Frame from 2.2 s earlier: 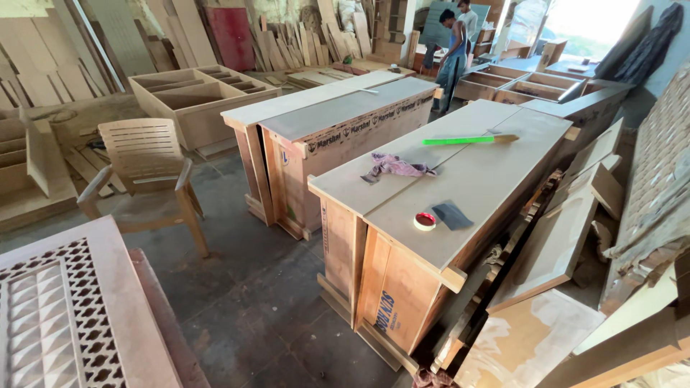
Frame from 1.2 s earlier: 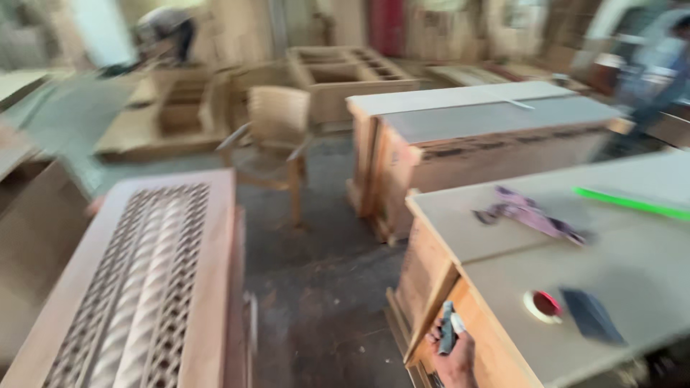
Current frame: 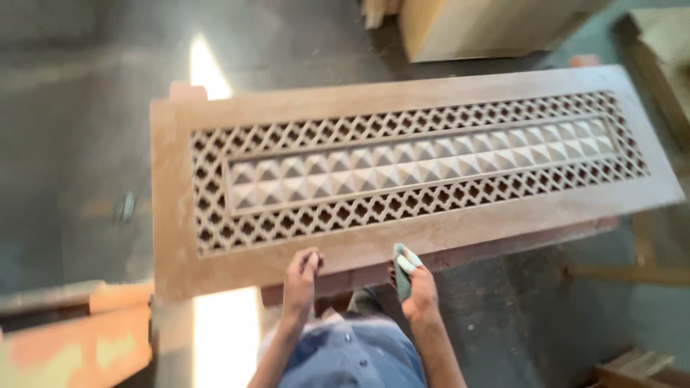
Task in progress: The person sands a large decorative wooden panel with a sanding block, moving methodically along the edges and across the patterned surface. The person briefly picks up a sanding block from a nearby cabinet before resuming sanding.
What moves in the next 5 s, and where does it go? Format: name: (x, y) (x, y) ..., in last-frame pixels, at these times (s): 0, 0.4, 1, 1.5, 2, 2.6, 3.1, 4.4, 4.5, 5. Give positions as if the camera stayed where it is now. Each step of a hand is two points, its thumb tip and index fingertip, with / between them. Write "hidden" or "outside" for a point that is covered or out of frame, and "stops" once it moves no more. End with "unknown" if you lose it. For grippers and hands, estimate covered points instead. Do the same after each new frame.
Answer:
folded grey-green sandpaper: (401, 274) (389, 282) (339, 266) (332, 234) (324, 224) (317, 235) (317, 233) (326, 226) stops
left hand: (316, 256)/(322, 252) (367, 268)/(369, 271) (325, 263)/(330, 261) (262, 241)/(261, 243) (276, 231)/(275, 229) (274, 234)/(268, 231) (275, 233)/(267, 228) (272, 228)/(264, 225) (272, 227)/(264, 225) (278, 230)/(268, 225)
right hand: (406, 261)/(403, 248) (381, 270)/(371, 262) (343, 272)/(326, 260) (322, 226)/(321, 228) (319, 229)/(318, 216) (324, 231)/(324, 234) (321, 236)/(322, 240) (327, 220)/(331, 223) (326, 219)/(327, 226) (325, 222)/(321, 228)

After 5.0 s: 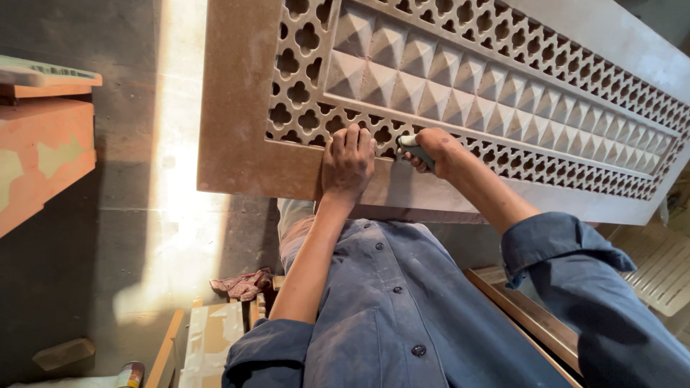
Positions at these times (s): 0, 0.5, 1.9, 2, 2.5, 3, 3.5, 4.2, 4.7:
folded grey-green sandpaper: (416, 152) (413, 155) (435, 176) (431, 164) (431, 170) (430, 176) (427, 177) (405, 149) (403, 149)
left hand: (374, 144)/(363, 133) (374, 144)/(364, 132) (443, 174)/(437, 166) (442, 165)/(435, 157) (437, 172)/(425, 169) (463, 182)/(451, 176) (454, 178)/(439, 183) (403, 154)/(400, 149) (400, 146)/(399, 149)
right hand: (413, 142)/(406, 147) (407, 144)/(401, 146) (437, 186)/(461, 153) (433, 197)/(451, 156) (441, 169)/(432, 161) (451, 171)/(446, 162) (445, 172)/(438, 164) (478, 154)/(475, 146) (439, 145)/(437, 130)

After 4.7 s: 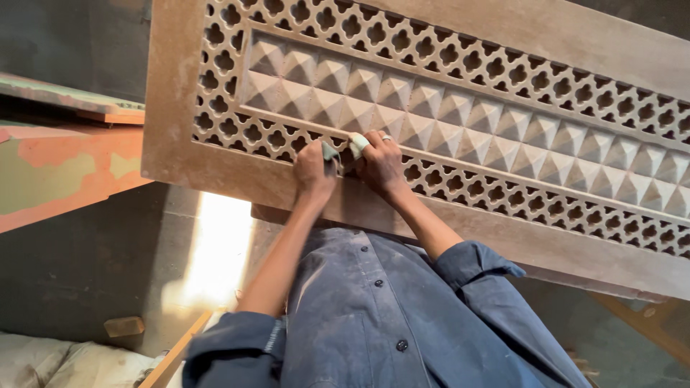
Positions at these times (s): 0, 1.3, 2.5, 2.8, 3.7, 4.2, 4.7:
folded grey-green sandpaper: (330, 154) (290, 157) (341, 162) (336, 154) hidden hidden hidden
left hand: (327, 150)/(325, 153) (299, 148)/(294, 152) (325, 158)/(320, 140) (337, 150)/(323, 158) (322, 154)/(324, 151) (317, 153)/(317, 147) (318, 148)/(318, 149)

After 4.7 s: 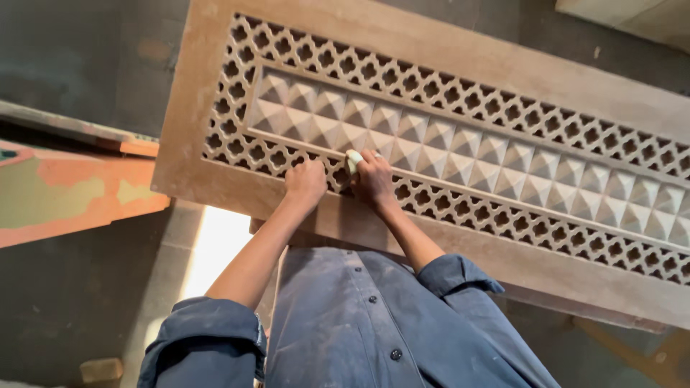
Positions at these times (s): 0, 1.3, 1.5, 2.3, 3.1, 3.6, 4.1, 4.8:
folded grey-green sandpaper: hidden (311, 167) (332, 177) (364, 185) (364, 185) hidden hidden (315, 196)
left hand: (320, 172)/(319, 173) (314, 170)/(307, 171) (331, 179)/(324, 176) (351, 185)/(350, 186) (346, 197)/(344, 194) (348, 190)/(346, 190) (339, 193)/(338, 189) (328, 176)/(328, 182)
right hand: (358, 171)/(351, 153) (386, 192)/(392, 173) (387, 189)/(397, 174) (377, 184)/(390, 166) stops

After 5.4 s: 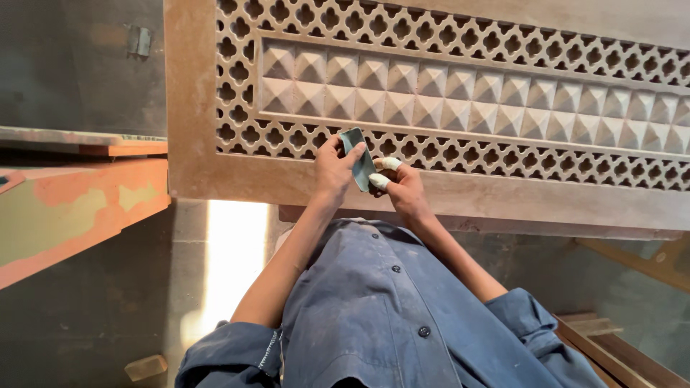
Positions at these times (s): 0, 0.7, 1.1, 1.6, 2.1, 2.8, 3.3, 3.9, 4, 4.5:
folded grey-green sandpaper: (358, 158) (373, 162) (368, 158) (372, 159) (379, 157) (384, 146) (379, 156) (373, 161) (375, 163) (375, 156)
left hand: (362, 143)/(358, 143) (364, 187)/(363, 176) (323, 145)/(316, 139) (324, 145)/(315, 137) stops
right hand: (374, 178)/(369, 166) (385, 161)/(377, 154) (384, 166)/(373, 153) (385, 162)/(383, 159) (388, 164)/(383, 158) (391, 151)/(381, 151) (378, 163)/(375, 159) (373, 169)/(370, 163) (377, 175)/(372, 166) (388, 160)/(379, 154)

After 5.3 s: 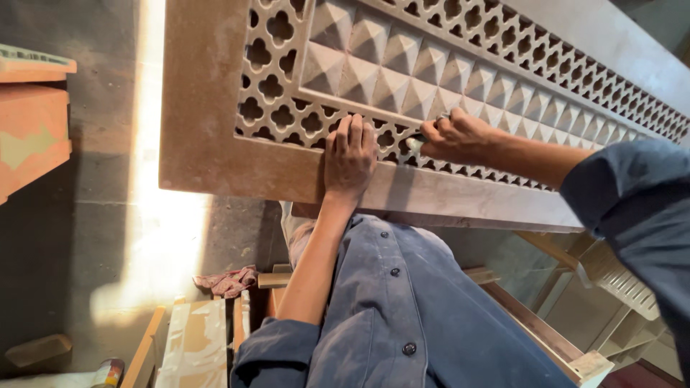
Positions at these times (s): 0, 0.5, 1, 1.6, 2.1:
folded grey-green sandpaper: (416, 149) (404, 158) (410, 152) (449, 161) (437, 178)
left hand: (374, 140)/(364, 124) (375, 136)/(364, 121) (374, 139)/(365, 121) (385, 144)/(370, 132) (430, 165)/(428, 178)
right hand: (439, 148)/(439, 141) (409, 163)/(411, 154) (420, 168)/(418, 168) (445, 156)/(436, 148) (441, 189)/(440, 166)

